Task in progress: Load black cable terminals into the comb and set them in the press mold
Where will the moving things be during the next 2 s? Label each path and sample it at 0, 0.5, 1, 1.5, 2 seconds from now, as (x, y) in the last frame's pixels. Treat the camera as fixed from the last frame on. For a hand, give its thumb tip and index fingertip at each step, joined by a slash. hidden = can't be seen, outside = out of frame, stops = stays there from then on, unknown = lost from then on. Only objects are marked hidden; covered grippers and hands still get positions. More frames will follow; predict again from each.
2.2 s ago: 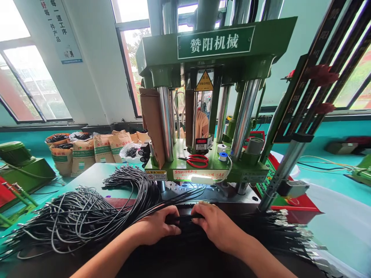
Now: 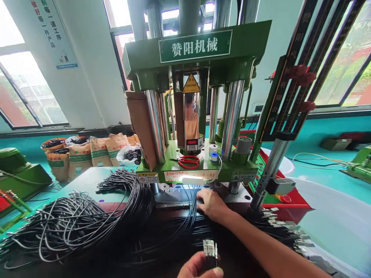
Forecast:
metal comb bar: (177, 205) (237, 227) (231, 233) (227, 232) (241, 240)
bunch of black cables with terminals: hidden hidden (224, 258) (224, 259) (216, 252)
right hand: (201, 204)/(199, 204) (255, 250)/(245, 231) (249, 246)/(234, 232) (245, 252)/(231, 234) (256, 254)/(242, 238)

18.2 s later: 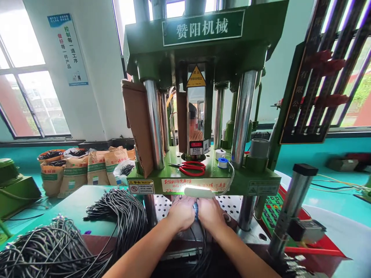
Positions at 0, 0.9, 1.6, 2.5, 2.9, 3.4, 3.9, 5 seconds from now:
left hand: (191, 207)/(196, 199) (202, 208)/(204, 201) (194, 205)/(193, 203) unknown
right hand: (200, 201)/(198, 199) (208, 203)/(205, 202) (198, 205)/(197, 201) unknown

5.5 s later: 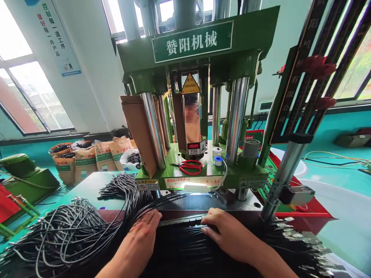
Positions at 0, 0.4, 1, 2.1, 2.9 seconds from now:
left hand: (153, 229)/(164, 216) (171, 236)/(175, 231) (171, 230)/(172, 234) (170, 267)/(171, 254) (171, 264)/(171, 258)
right hand: (204, 228)/(202, 230) (201, 229)/(203, 237) (200, 232)/(200, 237) (206, 259)/(203, 248) (200, 246)/(207, 252)

